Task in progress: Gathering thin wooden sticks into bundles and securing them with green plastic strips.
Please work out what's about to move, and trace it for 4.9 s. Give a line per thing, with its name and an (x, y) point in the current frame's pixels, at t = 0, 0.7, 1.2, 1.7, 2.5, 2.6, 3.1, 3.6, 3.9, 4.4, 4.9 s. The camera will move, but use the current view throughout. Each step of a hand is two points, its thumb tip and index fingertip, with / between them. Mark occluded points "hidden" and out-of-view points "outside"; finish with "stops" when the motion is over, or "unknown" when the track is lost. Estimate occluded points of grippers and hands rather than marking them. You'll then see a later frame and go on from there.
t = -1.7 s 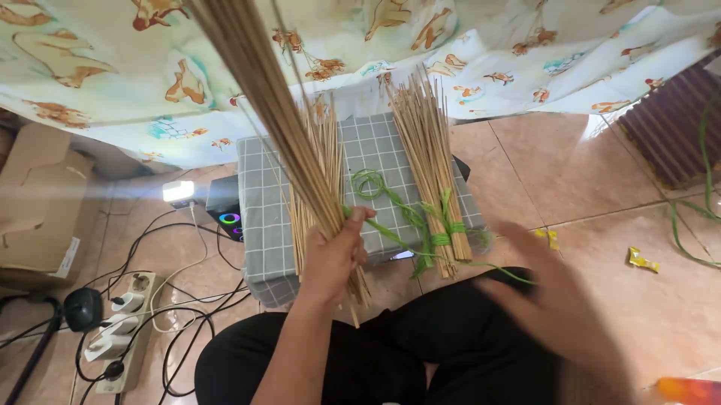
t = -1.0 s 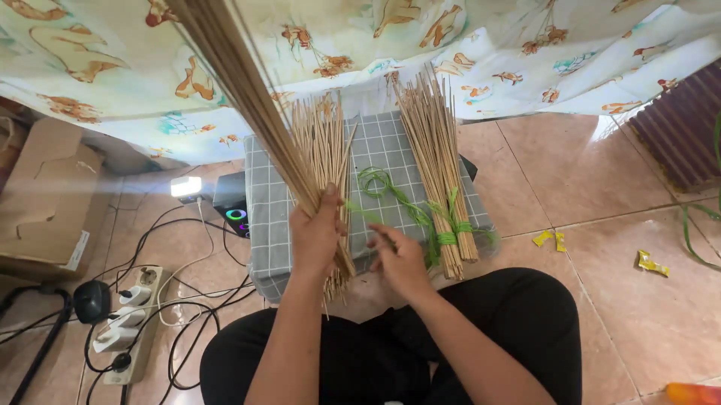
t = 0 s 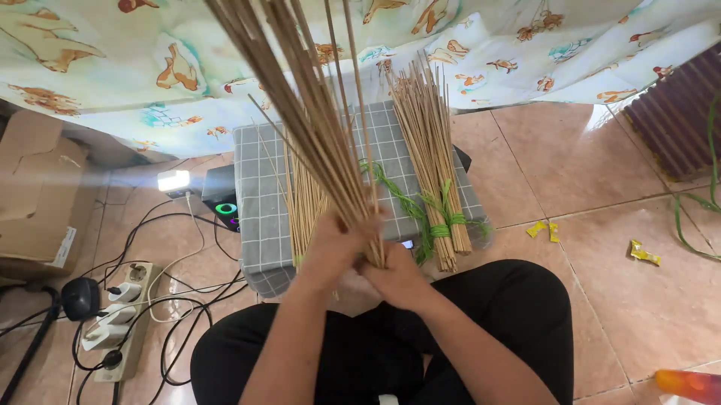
bundle of thin wooden sticks: (319, 146) (230, 157) (209, 195) (222, 163) (191, 272) (175, 286) (270, 356) (285, 404) (299, 380) (313, 384) (202, 278)
green plastic strip: hidden hidden (388, 216) (387, 229) (384, 251) (427, 221) (396, 242) (379, 253) (385, 283) (381, 289) (421, 297)
left hand: (388, 215)/(383, 207) (329, 194)/(343, 209) (307, 200)/(332, 216) (322, 193)/(339, 226) (358, 286)/(349, 271) (341, 279)/(331, 270) (382, 335)/(375, 289) (407, 327)/(397, 327) (379, 307)/(402, 275) (384, 327)/(383, 329) (362, 266)/(359, 272)
right hand: (361, 263)/(365, 275) (358, 270)/(367, 271) (389, 232)/(380, 252) (367, 274)/(376, 280) (405, 299)/(395, 266) (442, 267)/(415, 235) (428, 267)/(436, 189) (403, 305)/(419, 214) (415, 302)/(440, 242) (414, 316)/(421, 259) (449, 356)/(441, 333)

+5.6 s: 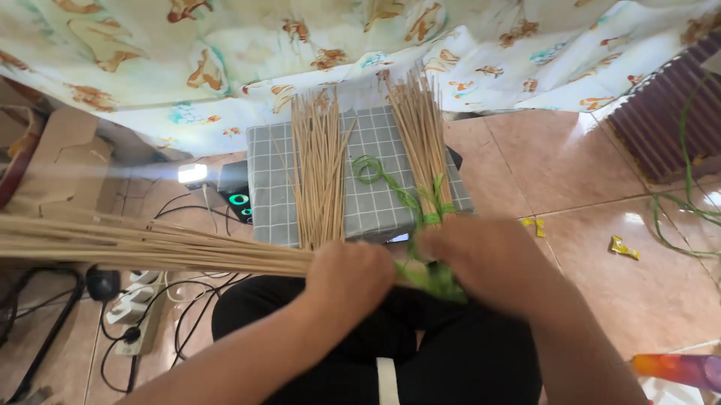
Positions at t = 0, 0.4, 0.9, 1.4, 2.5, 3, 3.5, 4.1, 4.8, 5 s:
bundle of thin wooden sticks: (225, 255) (217, 255) (221, 245) (225, 265) (232, 271) (227, 274) (298, 345) (364, 315) (365, 296) (367, 301)
green plastic strip: (422, 277) (413, 266) (419, 272) (442, 322) (433, 247) (422, 261) (393, 216) (418, 201) (383, 218) (381, 224)
left hand: (372, 260)/(365, 269) (364, 243)/(357, 250) (374, 254)/(368, 262) (377, 264)/(370, 270) (390, 242)/(389, 247) (365, 257)/(370, 269) (385, 244)/(374, 244) (411, 212)/(402, 231) (367, 205)/(375, 219) (349, 210)/(364, 225)
right hand: (432, 253)/(421, 246) (433, 294)/(432, 286) (443, 274)/(429, 265) (428, 256)/(423, 252) (413, 232)/(414, 239) (424, 232)/(425, 236) (394, 248)/(389, 265) (423, 241)/(427, 246) (395, 212)/(399, 227) (407, 207)/(392, 219)

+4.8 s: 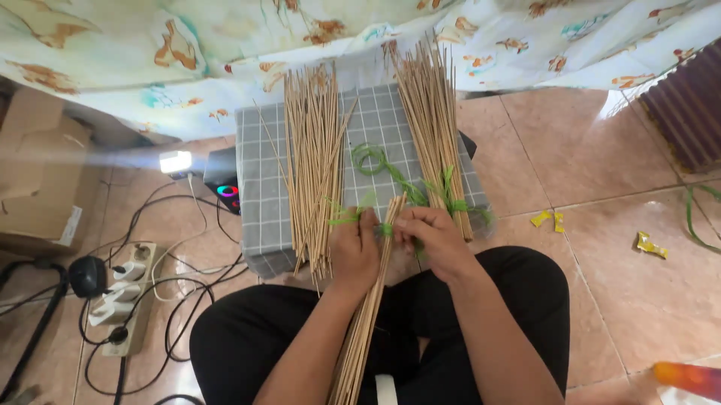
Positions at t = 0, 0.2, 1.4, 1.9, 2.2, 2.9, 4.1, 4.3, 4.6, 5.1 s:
bundle of thin wooden sticks: (364, 321) (366, 327) (369, 321) (370, 325) (363, 327) (370, 323) (366, 316) (357, 318) (357, 324) (415, 249)
green plastic strip: (384, 230) (382, 236) (415, 225) (397, 225) (399, 214) (400, 226) (384, 232) (373, 231) (373, 232) (553, 164)
left hand: (366, 216)/(375, 231) (345, 222)/(363, 238) (387, 210)/(379, 234) (391, 234)/(397, 228) (391, 226)/(392, 218) (383, 228)/(391, 246) (365, 215)/(361, 227) (352, 210)/(349, 224) (356, 214)/(364, 233) (304, 211)/(307, 191)
right hand: (398, 222)/(403, 239) (413, 215)/(394, 229) (388, 228)/(384, 224) (405, 212)/(394, 212) (399, 208)/(394, 206) (431, 213)/(432, 203) (413, 228)/(421, 258) (416, 232)/(423, 258) (396, 247)/(380, 230) (545, 206)/(552, 181)

